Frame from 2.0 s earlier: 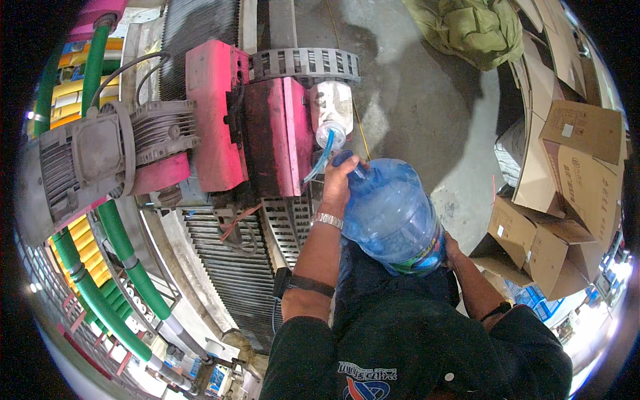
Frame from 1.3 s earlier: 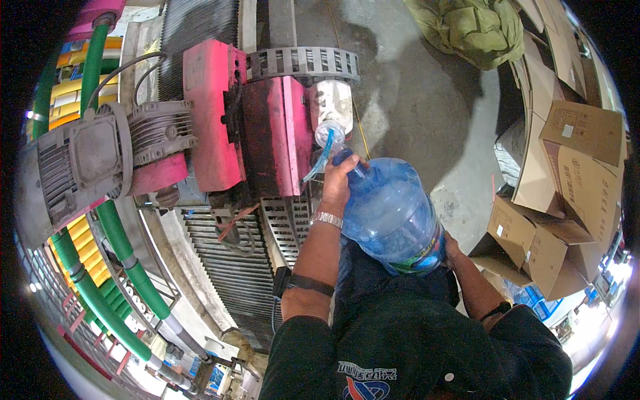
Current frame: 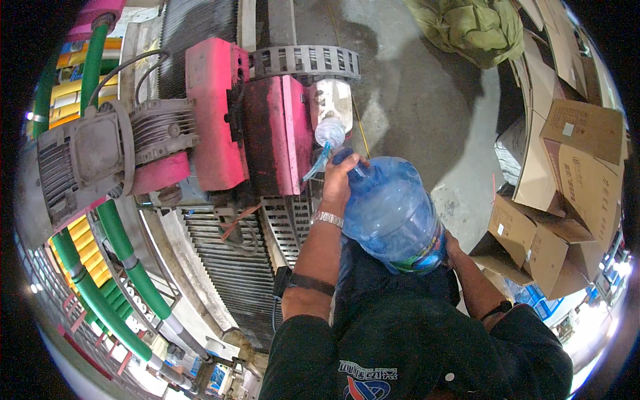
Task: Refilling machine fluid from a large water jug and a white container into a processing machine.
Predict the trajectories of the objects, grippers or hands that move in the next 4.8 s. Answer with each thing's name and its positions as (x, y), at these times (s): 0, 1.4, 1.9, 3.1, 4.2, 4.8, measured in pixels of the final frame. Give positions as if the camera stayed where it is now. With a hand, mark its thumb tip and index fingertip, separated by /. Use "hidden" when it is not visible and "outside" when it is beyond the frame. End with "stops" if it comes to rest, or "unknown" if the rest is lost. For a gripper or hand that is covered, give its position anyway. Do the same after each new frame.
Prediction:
large blue water jug: (392, 213) (403, 319) (371, 368) (369, 378) (364, 341) (360, 353)
left hand: (358, 157)/(356, 153) (389, 370)/(370, 365) outside (371, 396)/(371, 396) (368, 351)/(368, 353) (378, 349)/(379, 347)
right hand: (446, 229)/(433, 234) (437, 224)/(422, 232) (366, 296)/(371, 294) (346, 340)/(353, 336) (343, 314)/(350, 310) (350, 346)/(347, 337)

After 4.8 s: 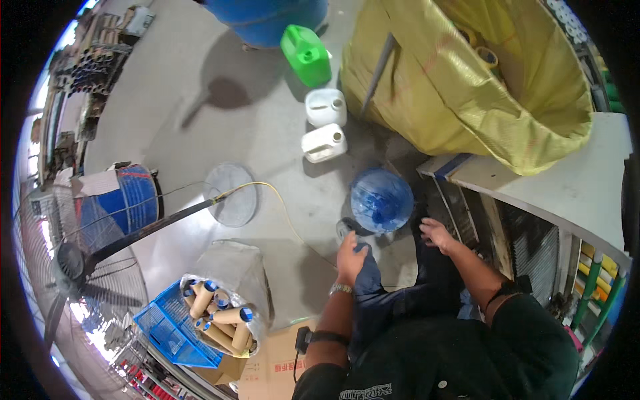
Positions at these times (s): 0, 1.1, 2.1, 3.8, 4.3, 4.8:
left hand: (368, 249)/(355, 235) (301, 318)/(299, 313) (138, 87)/(138, 84) (139, 30)/(139, 32) outside outside
right hand: (421, 226)/(422, 220) (413, 229)/(415, 226) (179, 80)/(192, 83) outside outside unknown

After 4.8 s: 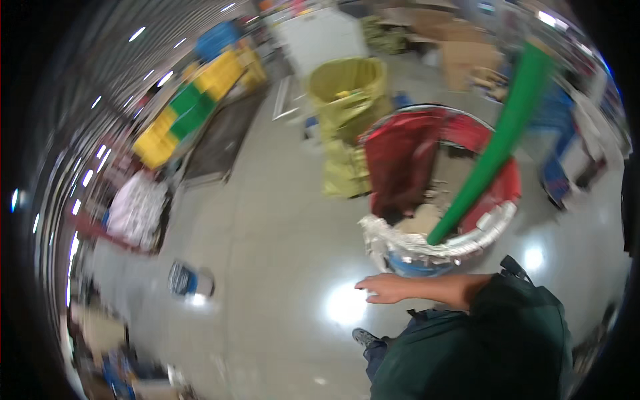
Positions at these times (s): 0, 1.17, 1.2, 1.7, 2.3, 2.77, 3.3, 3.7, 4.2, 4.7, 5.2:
small black tape measure: hidden hidden hidden hidden hidden hidden hidden hidden hidden (440, 232) (423, 230)
left hand: outside (382, 214)/(383, 202) (386, 216)/(388, 205) (384, 219)/(387, 218) (375, 217)/(382, 215) (376, 216)/(383, 215) (376, 217)/(383, 216) (376, 217)/(382, 216) (377, 218)/(384, 216) (383, 222)/(385, 216) (300, 311)/(297, 310)
right hand: (369, 301)/(357, 288) (399, 234)/(411, 229) (400, 233)/(412, 228) (429, 234)/(440, 229) (427, 233)/(437, 229) (427, 233)/(438, 225) (427, 233)/(439, 225) (427, 233)/(439, 225) (429, 234)/(440, 227) (435, 235)/(446, 223) (434, 235)/(439, 218)

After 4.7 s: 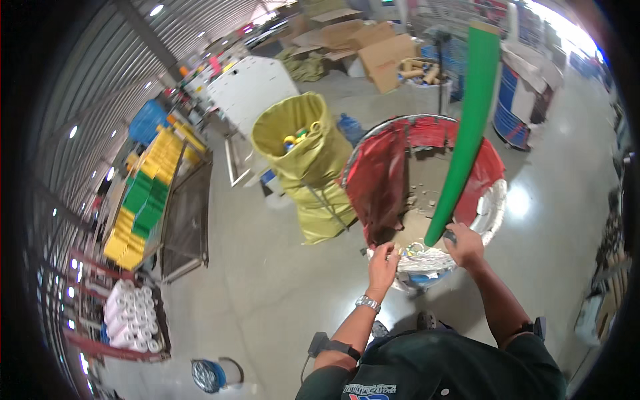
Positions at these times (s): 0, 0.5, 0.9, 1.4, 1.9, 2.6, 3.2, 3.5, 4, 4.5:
small black tape measure: (450, 237) (434, 243) hidden hidden hidden hidden hidden hidden hidden hidden
left hand: (393, 253)/(390, 246) (343, 364)/(339, 363) (323, 372)/(323, 372) (273, 337)/(273, 337) (269, 349)/(269, 349) (206, 279)/(207, 281) (197, 265)/(199, 268) (194, 250)/(196, 253) (189, 210)/(189, 210) (188, 201)/(190, 203)
right hand: (447, 242)/(451, 227) (446, 242)/(444, 225) (345, 292)/(332, 274) (326, 283)/(324, 272) (268, 257)/(268, 251) (266, 235)/(269, 237) (246, 209)/(243, 208) (246, 210)/(245, 209) (223, 182)/(226, 185) (217, 155)/(222, 152)

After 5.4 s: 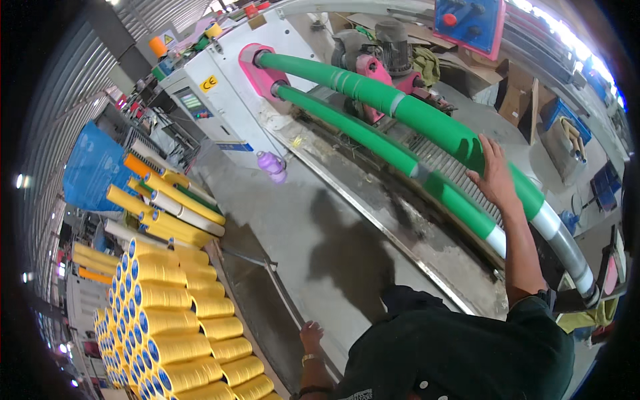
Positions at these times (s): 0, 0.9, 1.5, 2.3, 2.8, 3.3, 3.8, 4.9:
row of green tape rolls: (405, 108) (387, 100) (416, 115) (430, 118) (425, 125) (391, 112) (393, 114) (433, 42)
left hand: (315, 324)/(313, 321) (273, 230)/(275, 229) (285, 237)/(286, 236) (289, 241)/(289, 240) (293, 238)/(294, 236) (296, 239)/(297, 238) (300, 243)/(299, 242) (301, 242)/(302, 240)
right hand: (473, 173)/(483, 135) (417, 140)/(427, 105) (472, 178)/(485, 138) (472, 177)/(485, 137) (498, 199)/(512, 164) (503, 199)/(517, 164) (504, 202)/(519, 166) (298, 45)/(292, 9)

